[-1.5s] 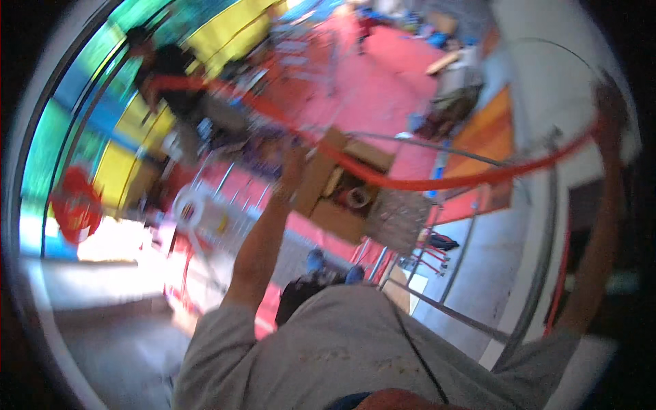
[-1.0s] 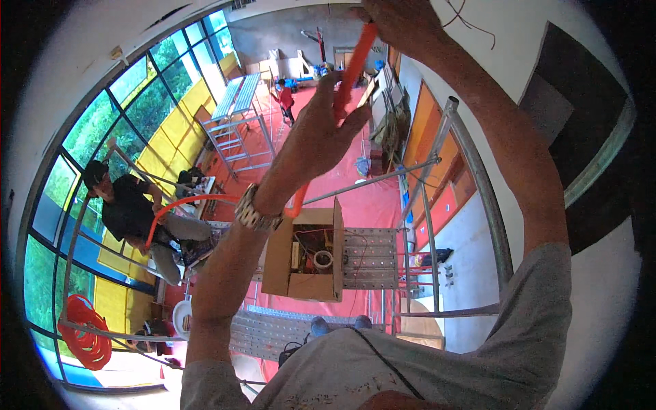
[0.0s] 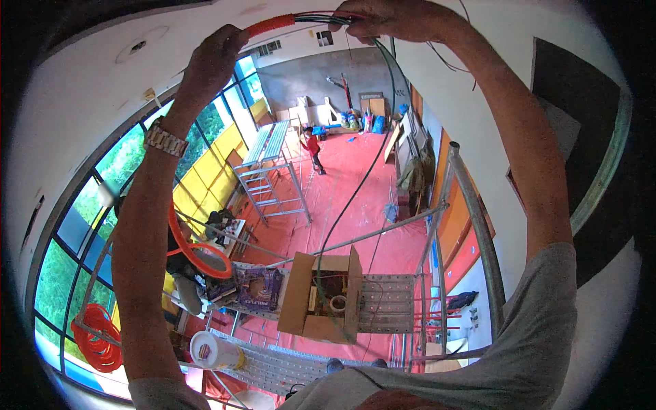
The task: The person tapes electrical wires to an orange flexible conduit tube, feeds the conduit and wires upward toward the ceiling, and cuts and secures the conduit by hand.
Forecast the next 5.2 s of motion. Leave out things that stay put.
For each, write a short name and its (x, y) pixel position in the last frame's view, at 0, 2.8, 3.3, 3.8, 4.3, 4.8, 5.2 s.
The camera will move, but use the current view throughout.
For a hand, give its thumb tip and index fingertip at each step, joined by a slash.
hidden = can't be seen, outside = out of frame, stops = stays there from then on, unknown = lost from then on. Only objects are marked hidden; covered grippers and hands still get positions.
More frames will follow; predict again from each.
orange flexible conduit: (182, 244) hidden hidden (201, 209) (185, 173) (171, 169) (198, 159)
bundle of electrical wires: (374, 41) hidden hidden hidden (434, 52) (444, 41) (448, 56)

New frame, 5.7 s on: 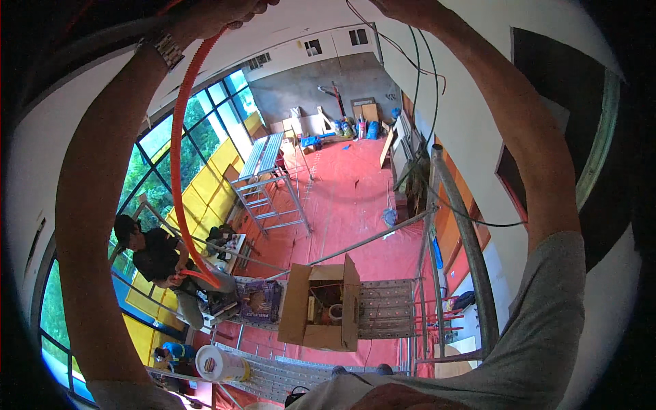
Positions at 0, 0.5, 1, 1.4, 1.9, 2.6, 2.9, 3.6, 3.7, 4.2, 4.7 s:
orange flexible conduit: (177, 195) (227, 188) (205, 183) (210, 186) (217, 198) (220, 217) (209, 213) (219, 192) (251, 190) (331, 205) (278, 208)
bundle of electrical wires: (424, 51) (412, 66) (425, 56) (435, 62) (417, 58) (412, 89) (404, 74) (364, 6) (406, 46) outside (366, 13)
left hand: outside outside/(305, 14) outside/(300, 5) outside/(290, 2) outside outside outside outside/(309, 2) outside/(337, 6) (360, 4)/(382, 25) (365, 22)/(352, 14)
right hand: outside (354, 3)/outside (384, 18)/outside outside outside outside outside (364, 13)/(359, 22) outside outside outside

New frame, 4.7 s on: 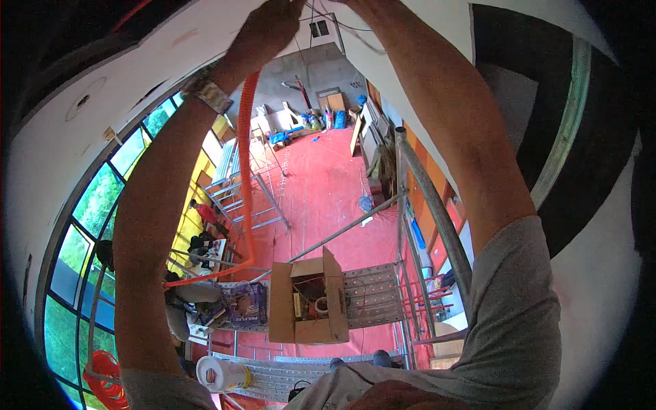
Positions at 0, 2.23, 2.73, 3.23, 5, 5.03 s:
orange flexible conduit: (248, 210) (228, 261) (270, 224) (308, 191) (294, 274) (294, 274)
left hand: (314, 20)/(301, 14) (254, 142)/(248, 143) (257, 167)/(251, 165) (236, 338)/(244, 332) (281, 398)/(284, 398) (282, 398)/(286, 399)

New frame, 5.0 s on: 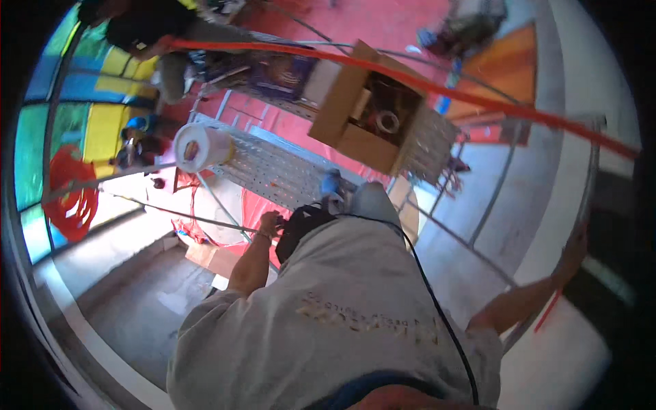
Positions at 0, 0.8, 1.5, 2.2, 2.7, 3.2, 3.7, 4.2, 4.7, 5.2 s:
orange flexible conduit: (415, 82) (415, 82) (415, 82) (415, 82) (415, 82) (415, 82) (415, 82) (415, 82) (415, 82) (387, 93)
long knife: hidden hidden hidden (359, 111) (338, 115) (302, 123) (270, 113) (270, 90) (267, 80) (307, 94)
left hand: (275, 208)/(278, 209) (277, 183)/(279, 184) (333, 145)/(332, 144) (368, 116)/(361, 111) (352, 116)/(348, 124) (305, 117)/(305, 124) (273, 107)/(274, 116) (273, 84)/(271, 94) (273, 78)/(274, 91) (289, 51)/(295, 42)

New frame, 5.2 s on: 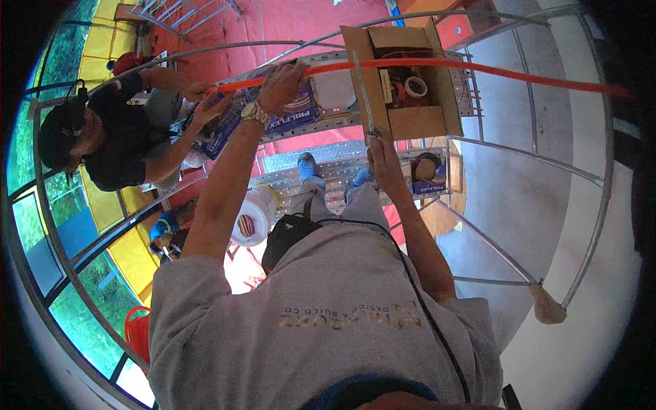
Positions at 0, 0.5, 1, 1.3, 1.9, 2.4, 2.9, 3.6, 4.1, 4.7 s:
orange flexible conduit: (415, 63) (414, 77) (427, 80) (420, 75) (416, 83) (410, 45) (410, 58) (411, 50) (392, 14) (405, 71)
long knife: (368, 113) (332, 95) (321, 103) (322, 109) (319, 100) (314, 80) (318, 79) (316, 83) (310, 73) (314, 42)
left hand: (306, 77)/(301, 65) (316, 85)/(310, 83) (317, 93)/(312, 89) (315, 92)/(311, 88) (314, 95)/(311, 92) (309, 77)/(306, 75) (308, 68)/(305, 65) (305, 66)/(302, 70) (295, 57)/(291, 57) (292, 67)/(294, 71)
right hand: (374, 138)/(371, 132) (335, 124)/(343, 97) (330, 139)/(332, 107) (329, 134)/(334, 101) (326, 118)/(330, 92) (324, 113)/(326, 82) (322, 116)/(327, 82) (324, 124)/(323, 90) (323, 116)/(327, 80) (310, 61)/(320, 54)

